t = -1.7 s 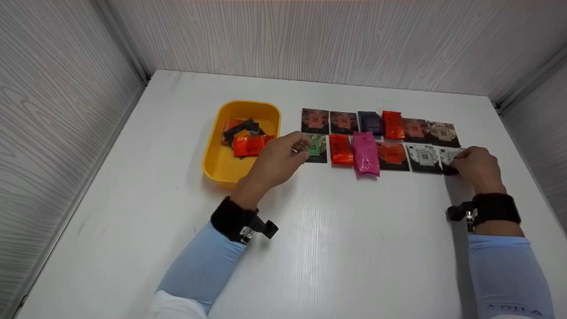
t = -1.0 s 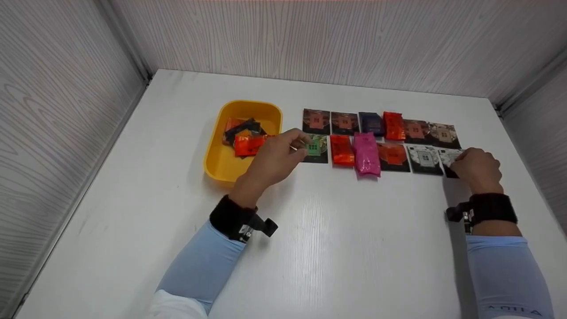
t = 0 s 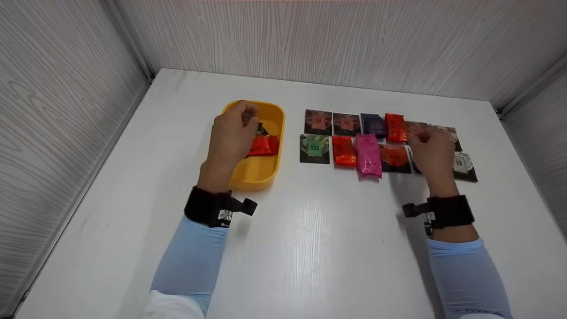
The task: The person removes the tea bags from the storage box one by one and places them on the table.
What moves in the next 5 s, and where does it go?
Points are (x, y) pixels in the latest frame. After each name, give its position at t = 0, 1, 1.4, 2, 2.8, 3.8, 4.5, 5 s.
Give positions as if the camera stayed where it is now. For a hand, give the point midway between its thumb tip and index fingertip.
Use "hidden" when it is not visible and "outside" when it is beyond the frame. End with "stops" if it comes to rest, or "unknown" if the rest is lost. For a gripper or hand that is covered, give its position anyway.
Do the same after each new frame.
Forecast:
shiny red tea packet: (263, 145) (272, 156) (269, 156) (264, 144) (276, 121) (325, 158) (330, 142) (322, 155)
left hand: (255, 113) (261, 148) (255, 155) (254, 142) (265, 113) (316, 133) (318, 138) (313, 142)
right hand: (408, 132) (376, 130) (370, 132) (370, 132) (365, 134) (327, 155) (336, 143) (326, 152)

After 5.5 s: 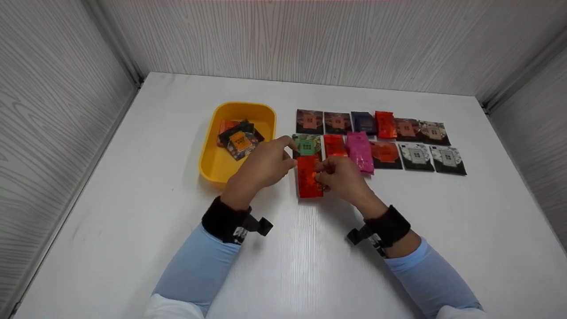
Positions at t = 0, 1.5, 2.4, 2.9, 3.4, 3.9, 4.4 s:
dark tea bag with yellow-orange label: (241, 141) (241, 141) (241, 141) (241, 141) (256, 149) (255, 163) (254, 161)
left hand: (294, 153) (282, 146) (255, 126) (240, 127) (240, 141) (243, 151) (241, 149)
right hand: (311, 170) (311, 181) (306, 181) (314, 168) stops

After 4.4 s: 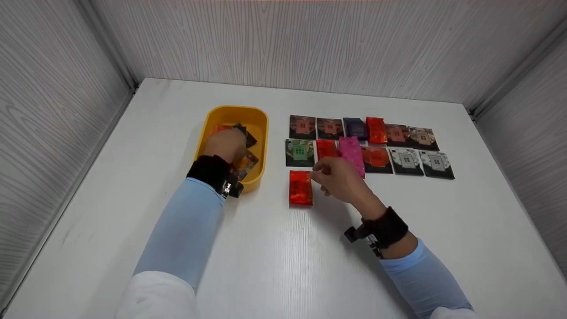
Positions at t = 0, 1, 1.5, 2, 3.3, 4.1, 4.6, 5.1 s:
dark tea bag with yellow-orange label: (245, 162) (293, 152) (302, 162) (308, 172) (329, 185) (327, 189) stops
left hand: (234, 153) (286, 139) (292, 149) (301, 162) (299, 191) (295, 200) (298, 195) unknown
right hand: (306, 172) (309, 156) (313, 154) (315, 151) (327, 180) (326, 188) (326, 185) (319, 160)

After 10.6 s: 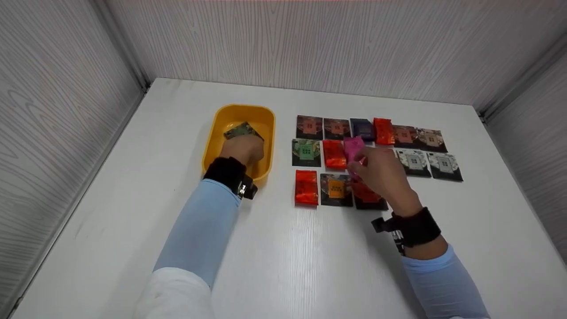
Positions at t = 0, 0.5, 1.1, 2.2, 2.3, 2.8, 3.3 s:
dark green tea bag: (243, 133) (254, 151) (255, 144) (320, 160) (320, 163) (360, 167) (406, 192)
left hand: (251, 153) (248, 153) (243, 130) (308, 149) (308, 152) (300, 155) (298, 168)
right hand: (346, 163) (344, 165) (342, 165) (324, 152) (324, 155) (364, 158) (406, 178)

